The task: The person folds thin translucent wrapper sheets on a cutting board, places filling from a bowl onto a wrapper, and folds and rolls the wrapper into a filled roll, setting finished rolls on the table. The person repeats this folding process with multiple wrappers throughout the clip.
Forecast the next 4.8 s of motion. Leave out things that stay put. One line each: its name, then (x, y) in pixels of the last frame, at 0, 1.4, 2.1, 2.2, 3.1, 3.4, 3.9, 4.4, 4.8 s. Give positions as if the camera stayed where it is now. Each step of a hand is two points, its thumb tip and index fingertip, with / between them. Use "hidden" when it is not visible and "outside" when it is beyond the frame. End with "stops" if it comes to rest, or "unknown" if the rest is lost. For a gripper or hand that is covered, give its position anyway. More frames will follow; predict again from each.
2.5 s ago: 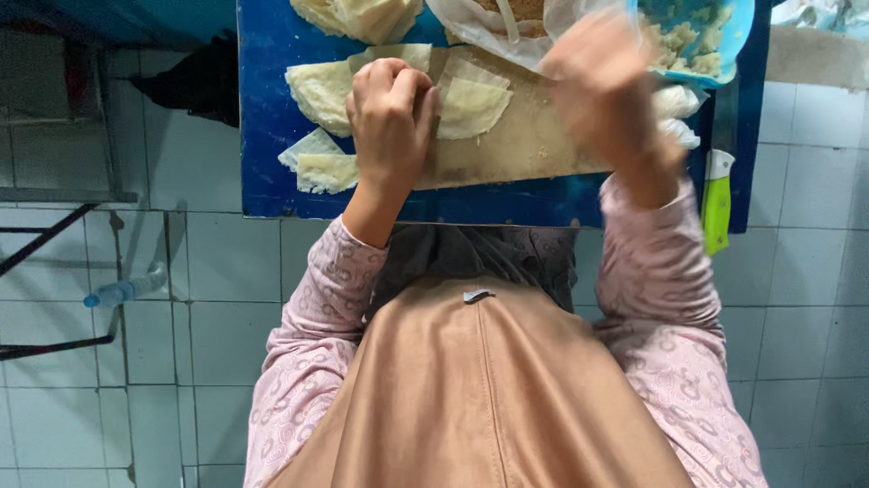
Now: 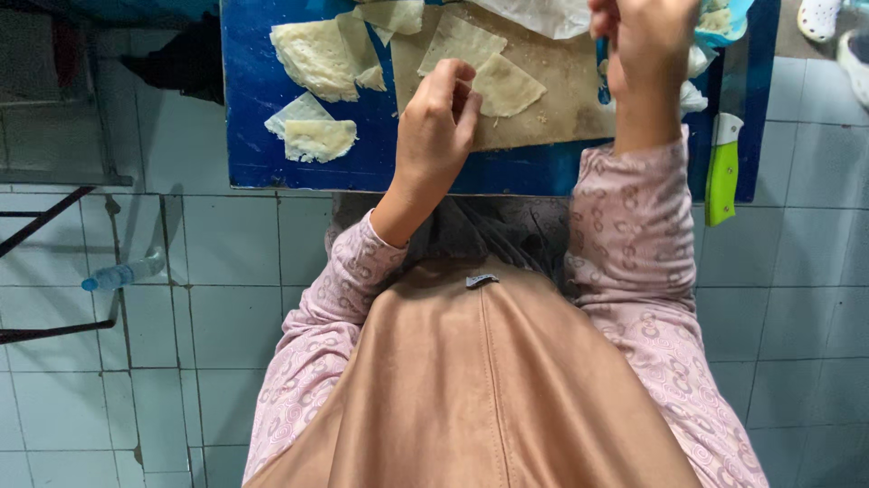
left hand: (473, 92)/(465, 75) (490, 100)/(486, 76) (492, 101)/(486, 90) (490, 99)/(486, 83) (493, 116)/(487, 98) (489, 88)/(480, 79) (487, 110)/(487, 99) (487, 116)/(491, 106) (487, 112)/(491, 88)
right hand: outside (531, 50)/(543, 40) (511, 77)/(517, 58) (511, 78)/(519, 60) (522, 94)/(528, 95) (516, 90)/(521, 89) (511, 106)/(522, 99) (506, 103)/(515, 95) (510, 116)/(517, 107)

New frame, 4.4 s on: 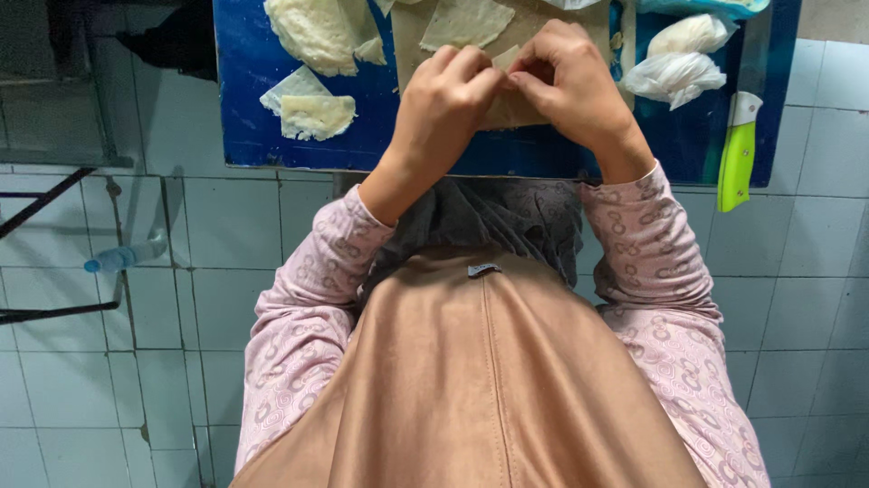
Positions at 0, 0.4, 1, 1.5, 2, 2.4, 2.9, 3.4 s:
thin translucent wrapper sheet: (505, 65) (513, 71) (498, 78) (509, 73) (504, 65) (508, 47) hidden hidden
left hand: (490, 92)/(495, 80) (490, 87)/(496, 61) (480, 65)/(473, 49) (491, 91)/(503, 61) (457, 73)/(475, 22) (427, 43)/outside (441, 47)/outside outside
right hand: (511, 78)/(521, 70) (514, 92)/(522, 82) (502, 96)/(502, 84) (513, 86)/(519, 70) (516, 79)/(518, 54) (526, 71)/(527, 19) outside unknown

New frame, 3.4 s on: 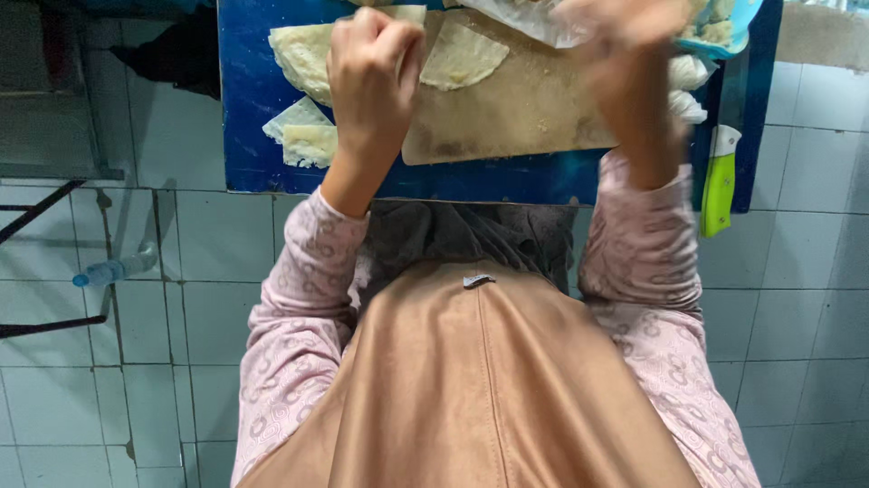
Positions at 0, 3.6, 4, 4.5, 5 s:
thin translucent wrapper sheet: (462, 56) (462, 56) (462, 56) (470, 114) (465, 109)
white plastic spoon: hidden (510, 79) (474, 117) hidden hidden
left hand: (421, 47)/(416, 43) (435, 99)/(425, 70) (436, 100)/(427, 72) (458, 107)/(454, 81) (461, 108)/(452, 103)

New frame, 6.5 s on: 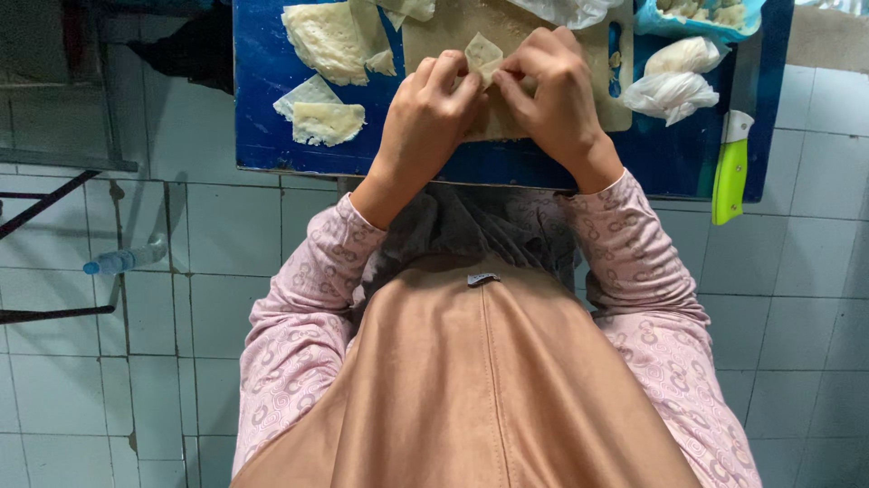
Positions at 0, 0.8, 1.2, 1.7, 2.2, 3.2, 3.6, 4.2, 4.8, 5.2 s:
thin translucent wrapper sheet: (483, 60) (482, 50) (484, 50) (488, 72) (482, 76) (482, 58) outside hidden hidden hidden
stack of pale wrapper sheets: hidden hidden hidden hidden hidden hidden outside outside outside (398, 14)
left hand: (476, 101)/(472, 83) (474, 79)/(471, 68) (479, 60)/(468, 52) (469, 87)/(476, 72) (473, 93)/(474, 55) (417, 65)/(432, 5) (423, 56)/outside (279, 38)/(268, 13) (295, 27)/outside (355, 23)/outside
right hand: (500, 77)/(505, 74) (499, 76)/(503, 70) (495, 70)/(496, 67) (496, 87)/(499, 78) (492, 97)/(495, 83) (494, 71)/(494, 43) (589, 20)/(597, 5) outside outside (415, 59)/(424, 30)

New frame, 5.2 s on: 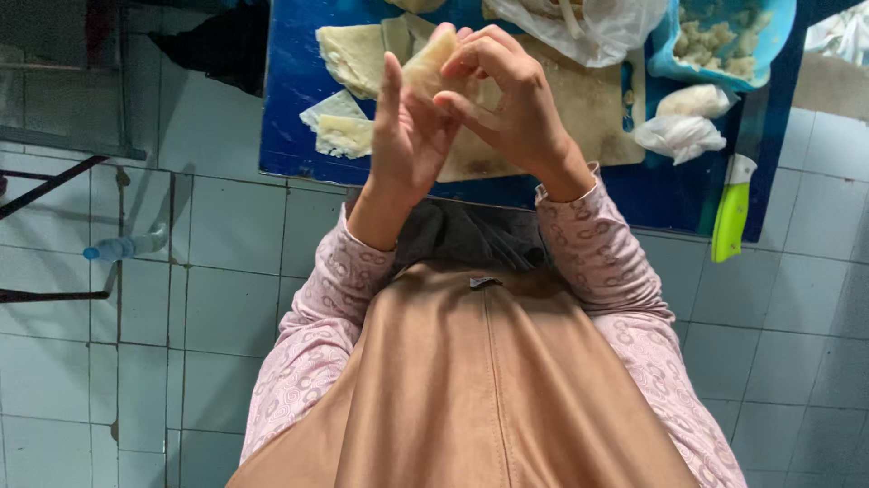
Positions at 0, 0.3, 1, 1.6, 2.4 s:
stack of pale wrapper sheets: (429, 66) (459, 77) (448, 115) (452, 92) (264, 136)
thin translucent wrapper sheet: hidden hidden hidden (490, 101) (513, 86)
left hand: (387, 65)/(446, 36) (438, 88)/(465, 51) (449, 105)/(456, 81) (467, 103)/(461, 72) (295, 119)/(276, 104)
right hand: (439, 102)/(450, 79) (474, 92)/(470, 90) (477, 143)/(482, 118) (507, 99)/(518, 90) (378, 126)/(385, 122)

